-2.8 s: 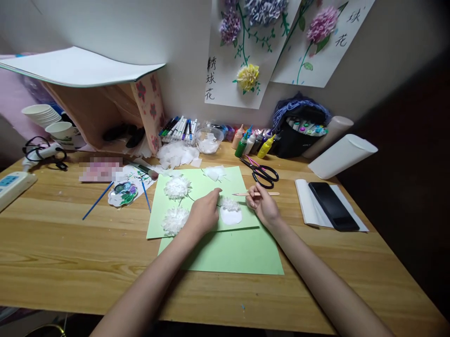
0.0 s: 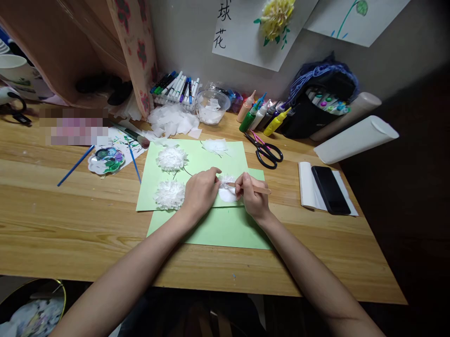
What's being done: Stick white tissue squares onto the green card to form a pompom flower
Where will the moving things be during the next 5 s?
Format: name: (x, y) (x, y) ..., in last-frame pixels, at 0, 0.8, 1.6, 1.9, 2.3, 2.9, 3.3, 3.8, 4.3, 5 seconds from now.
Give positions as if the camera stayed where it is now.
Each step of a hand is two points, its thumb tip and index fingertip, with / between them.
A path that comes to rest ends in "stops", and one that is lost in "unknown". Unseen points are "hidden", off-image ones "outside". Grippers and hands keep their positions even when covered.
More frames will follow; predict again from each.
wooden craft stick: (247, 188) (247, 186) (246, 187) (248, 179) (251, 183) (251, 180) (267, 175) (260, 174) (259, 177) (274, 176)
white tissue square: hidden hidden hidden hidden hidden hidden hidden hidden (205, 137) (232, 193)
left hand: (216, 182)/(220, 174) (219, 181)/(221, 174) (221, 181)/(223, 174) (221, 181)/(222, 174) (221, 181)/(222, 174) (220, 179)/(222, 173) (208, 162)/(210, 160) (203, 144)/(203, 142) (202, 132)/(203, 133) (235, 191)/(237, 194)
right hand: (244, 173)/(237, 192) (243, 171)/(236, 192) (243, 172)/(236, 192) (245, 164)/(238, 185) (249, 166)/(239, 187) (246, 163)/(240, 184) (270, 159)/(260, 178) (268, 159)/(256, 175) (270, 163)/(255, 177) (285, 161)/(271, 176)

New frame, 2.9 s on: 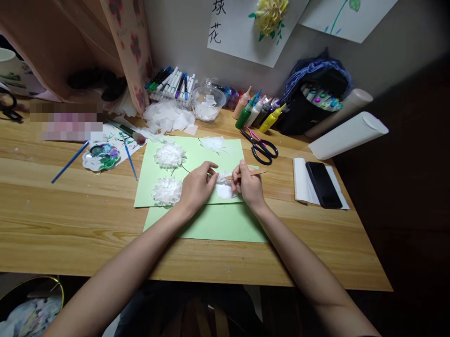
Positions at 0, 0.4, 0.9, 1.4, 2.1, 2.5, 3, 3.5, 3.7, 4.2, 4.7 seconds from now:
wooden craft stick: (245, 175) (262, 170) (254, 169) (254, 172) (269, 171) (263, 186) (258, 184) (257, 183) (254, 182) stops
white tissue square: hidden hidden hidden (200, 133) (227, 189) (232, 187) (230, 184) (230, 183) stops
left hand: (216, 174)/(217, 169) (203, 157)/(205, 155) (199, 140)/(199, 138) (198, 128)/(198, 129) (231, 187)/(232, 189) (229, 180)/(229, 182) (228, 173)/(227, 171) (200, 167)/(207, 163) stops
right hand: (241, 158)/(235, 179) (264, 155)/(254, 173) (263, 155)/(251, 171) (265, 159)/(250, 172) (279, 156)/(266, 171) (264, 172)/(253, 192) (257, 171)/(247, 190) (253, 171)/(244, 189) (250, 166)/(244, 187) (256, 163)/(248, 187) (244, 169)/(242, 190)

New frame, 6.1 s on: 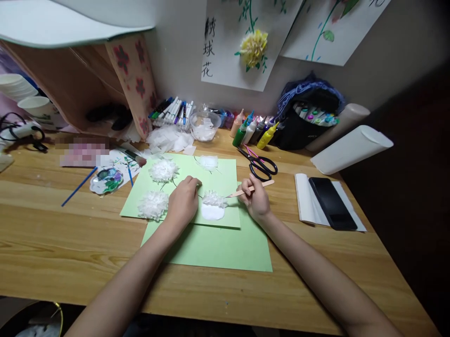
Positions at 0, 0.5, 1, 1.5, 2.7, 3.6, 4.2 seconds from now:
wooden craft stick: (250, 189) (246, 188) (247, 187) (247, 188) (223, 215) (222, 223) (222, 205)
white tissue square: hidden hidden (206, 159) (207, 150) (205, 208) (205, 206) (205, 200)
left hand: (194, 187)/(201, 185) (209, 158)/(207, 156) (205, 154)/(203, 154) (202, 149)/(203, 149) (193, 205)/(195, 209) (199, 196)/(200, 199) (202, 198)/(202, 201)
right hand: (253, 171)/(250, 195) (249, 172)/(244, 192) (249, 172)/(243, 192) (251, 171)/(243, 192) (212, 210)/(215, 220) (210, 218)/(213, 227) (209, 197)/(215, 211)

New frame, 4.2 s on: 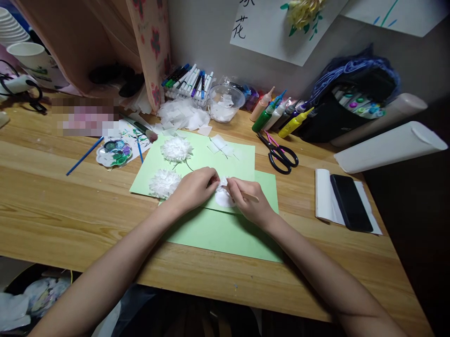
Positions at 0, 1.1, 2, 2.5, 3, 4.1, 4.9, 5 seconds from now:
wooden craft stick: (243, 192) (243, 194) (243, 190) (241, 189) (244, 187) (242, 185) (271, 181) (268, 179)
left hand: (217, 182)/(217, 185) (217, 181)/(217, 185) (218, 181)/(217, 186) (217, 181)/(217, 186) (218, 182)/(217, 186) (218, 182)/(217, 186) (211, 171)/(217, 174) (208, 168)/(214, 169)
right hand: (228, 182)/(233, 198) (233, 181)/(234, 201) (235, 175)/(233, 197) (233, 175)/(233, 196) (233, 172)/(233, 196) (233, 172)/(232, 193) (267, 165)/(261, 186) (271, 164)/(265, 182)

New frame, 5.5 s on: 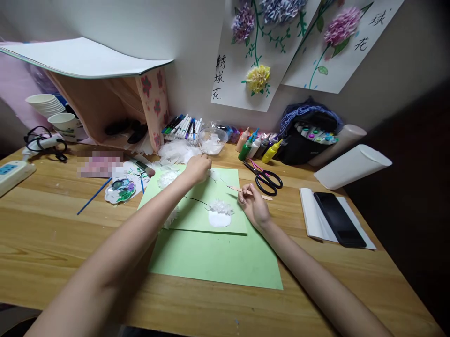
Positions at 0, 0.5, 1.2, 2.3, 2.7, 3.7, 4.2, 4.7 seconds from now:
wooden craft stick: (250, 193) (251, 194) (258, 212) (244, 226) (241, 217) (247, 220) (245, 218) (237, 206)
white tissue square: hidden (213, 168) (225, 217) (222, 217) (221, 215) (221, 219) (223, 216) (222, 214)
left hand: (205, 174)/(210, 170) (214, 169)/(214, 170) (221, 212)/(222, 214) (200, 200)/(210, 192) (200, 203)/(211, 196) stops
right hand: (251, 182)/(246, 193) (255, 182)/(248, 194) (259, 198)/(250, 218) (237, 217)/(236, 230) (235, 204)/(235, 223) (242, 207)/(237, 227) (238, 206)/(236, 224) (228, 193)/(230, 213)

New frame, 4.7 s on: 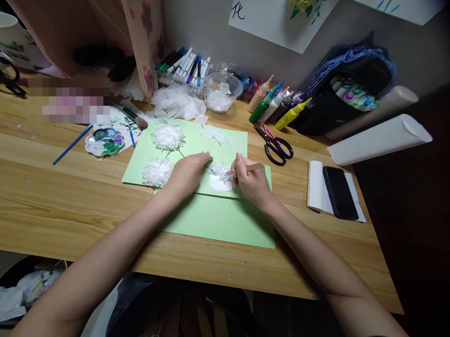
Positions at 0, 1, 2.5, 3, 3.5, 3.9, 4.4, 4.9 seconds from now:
wooden craft stick: (244, 169) (251, 183) (261, 179) (249, 191) (248, 188) (254, 190) stops
left hand: (202, 163)/(212, 161) (201, 164)/(212, 162) (200, 165)/(212, 162) (203, 164)/(212, 163) (202, 165)/(213, 160) (222, 176)/(211, 178) (218, 178)/(213, 180) (219, 177)/(215, 179)
right hand: (236, 154)/(235, 177) (243, 170)/(237, 188) (254, 162)/(246, 186) (240, 181)/(239, 198) (241, 178)/(239, 196) (250, 179)/(241, 196) (251, 180)/(241, 196) (250, 183)/(241, 199)

